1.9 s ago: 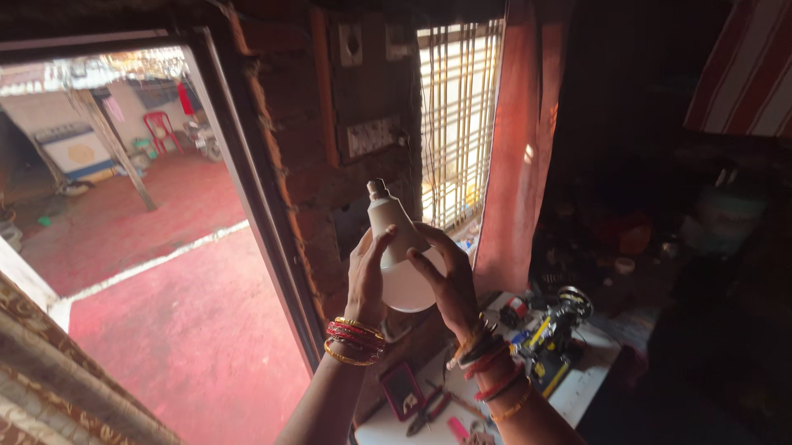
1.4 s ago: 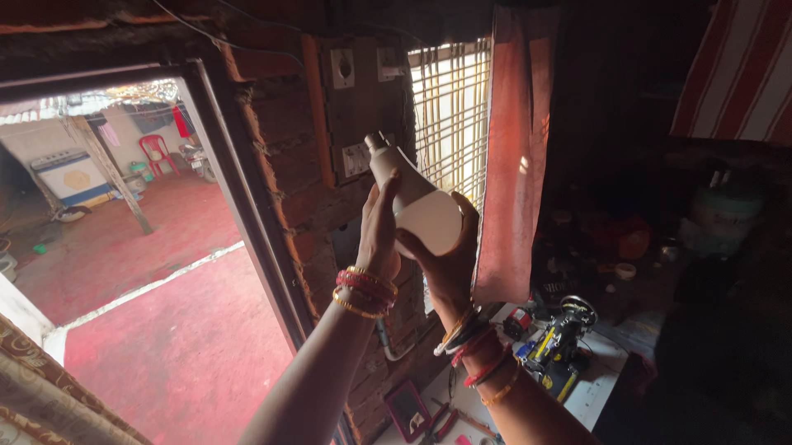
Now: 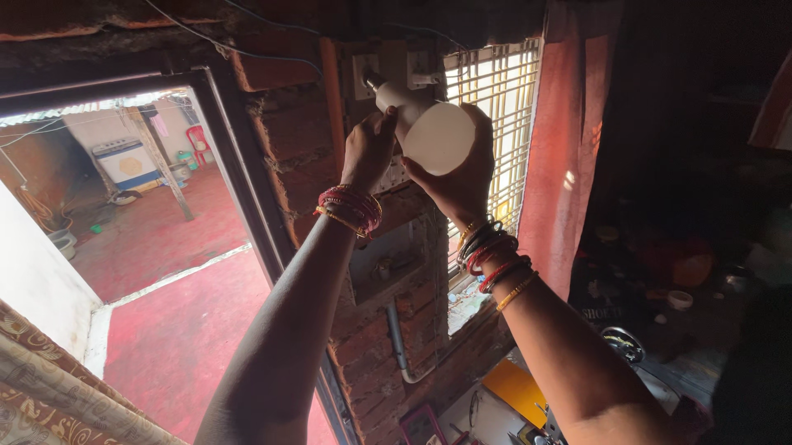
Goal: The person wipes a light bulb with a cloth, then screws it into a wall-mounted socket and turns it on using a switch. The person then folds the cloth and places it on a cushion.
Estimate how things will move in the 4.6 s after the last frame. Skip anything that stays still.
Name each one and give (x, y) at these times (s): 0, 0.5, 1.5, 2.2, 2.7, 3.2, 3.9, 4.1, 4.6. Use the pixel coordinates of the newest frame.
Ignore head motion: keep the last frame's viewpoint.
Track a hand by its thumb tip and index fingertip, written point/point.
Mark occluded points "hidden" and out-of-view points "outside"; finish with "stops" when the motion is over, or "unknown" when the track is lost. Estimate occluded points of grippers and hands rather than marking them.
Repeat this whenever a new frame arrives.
white LED light bulb: (427, 129) (413, 110) (414, 100) (420, 88) (426, 83) (427, 68) (431, 77) (432, 79) (418, 87)
left hand: (390, 108)/(388, 134) (381, 102)/(392, 120) (373, 88)/(395, 114) (359, 124)/(351, 100) (357, 125)/(347, 100) (354, 120)/(349, 80) (361, 128)/(356, 87) (360, 126)/(358, 82) (352, 122)/(348, 83)
right hand: (407, 162)/(463, 107) (406, 151)/(427, 85) (407, 148)/(421, 60) (420, 135)/(436, 43) (416, 128)/(446, 38) (426, 118)/(446, 17) (425, 127)/(446, 26) (419, 125)/(450, 31) (407, 127)/(446, 39)

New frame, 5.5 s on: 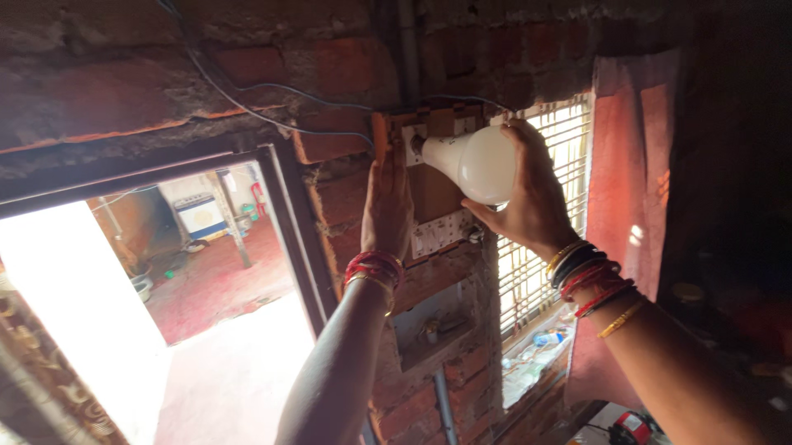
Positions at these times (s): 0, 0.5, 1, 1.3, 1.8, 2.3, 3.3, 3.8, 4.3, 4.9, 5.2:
white LED light bulb: (476, 162) (477, 163) (476, 162) (478, 165) (477, 162) (493, 184) (502, 161) (496, 166) (497, 175) (486, 169) (488, 149)
right hand: (466, 200)/(505, 123) (465, 201)/(505, 127) (464, 204)/(505, 130) (469, 205)/(497, 131) (462, 201)/(484, 118) (472, 220)/(508, 140) (477, 190)/(545, 126) (475, 194)/(536, 136) (477, 202)/(534, 145) (476, 208)/(507, 137) (480, 190)/(506, 113)

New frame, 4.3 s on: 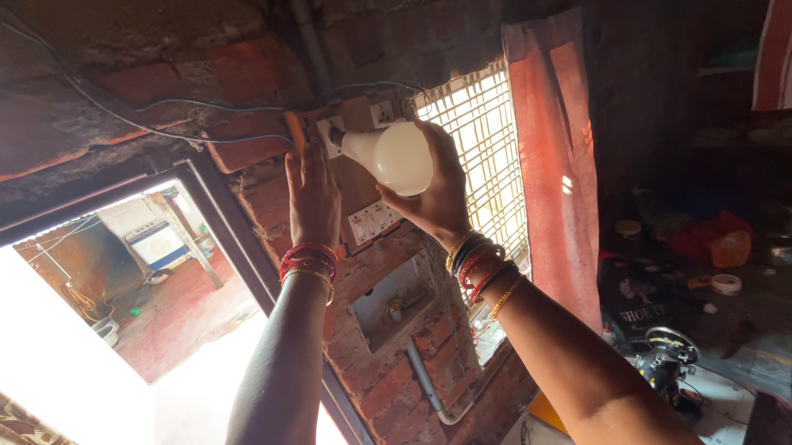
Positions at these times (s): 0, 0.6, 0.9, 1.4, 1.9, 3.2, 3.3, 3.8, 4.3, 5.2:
white LED light bulb: (392, 156) (382, 152) (378, 133) (378, 139) (374, 134) (386, 143) (386, 141) (385, 152) (389, 151) (380, 147)
right hand: (382, 184)/(417, 122) (384, 190)/(391, 119) (384, 172)/(384, 97) (383, 176)/(380, 96) (385, 172)/(372, 90) (378, 173)/(397, 102) (380, 172)/(400, 106) (377, 190)/(402, 113) (383, 187)/(403, 112) (382, 185)/(385, 104)

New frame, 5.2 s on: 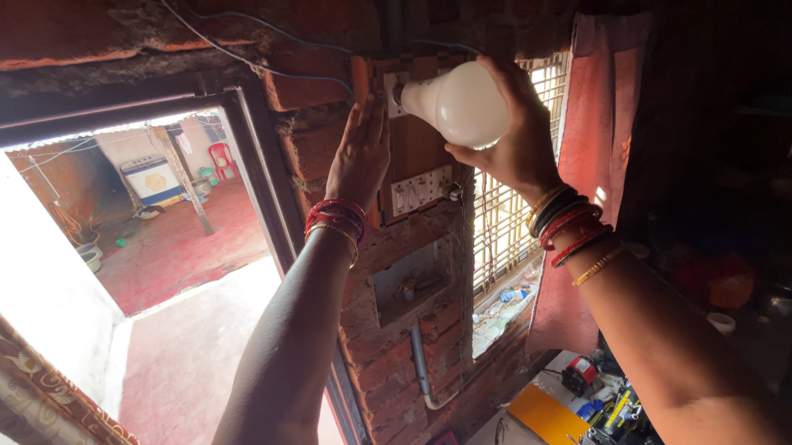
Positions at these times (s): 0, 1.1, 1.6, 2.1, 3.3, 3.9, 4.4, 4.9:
white LED light bulb: (460, 104) (459, 97) (458, 104) (461, 107) (464, 111) (465, 110) (470, 108) (479, 104)
right hand: (449, 146)/(481, 55) (440, 135)/(482, 62) (439, 146)/(488, 66) (441, 149)/(499, 62) (443, 156)/(505, 76) (450, 159)/(513, 78) (453, 156)/(518, 73) (460, 148)/(526, 68)

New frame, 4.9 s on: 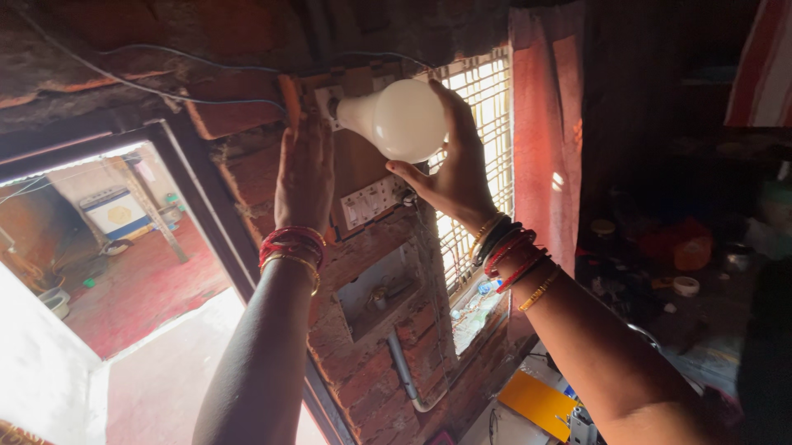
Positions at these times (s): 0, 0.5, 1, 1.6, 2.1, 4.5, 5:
white LED light bulb: (397, 119) (393, 119) (386, 117) (386, 117) (390, 122) (382, 120) (381, 108)
left hand: (315, 163)/(319, 121) (316, 164)/(318, 121) (315, 161)/(316, 117) (316, 164)/(319, 120) (313, 163)/(318, 121) (401, 141)/(410, 94) (404, 133)/(411, 76)
right hand: (388, 163)/(435, 80) (386, 165)/(430, 81) (377, 163)/(423, 73) (385, 164)/(419, 81) (390, 170)/(433, 87) unknown

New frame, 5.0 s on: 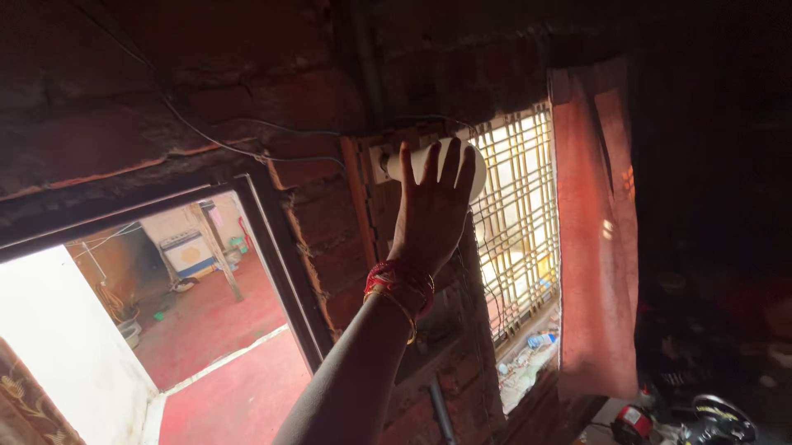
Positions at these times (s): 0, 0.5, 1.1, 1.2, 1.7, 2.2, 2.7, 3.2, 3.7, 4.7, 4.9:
left hand: (460, 189)/(468, 142) (451, 195)/(461, 150) (437, 200)/(443, 150) (436, 202)/(442, 153) (404, 206)/(401, 165) (370, 221)/(369, 189) (362, 222)/(366, 182) (367, 220)/(367, 183) (367, 219)/(370, 182) (372, 231)/(370, 190) (373, 232)/(372, 192)

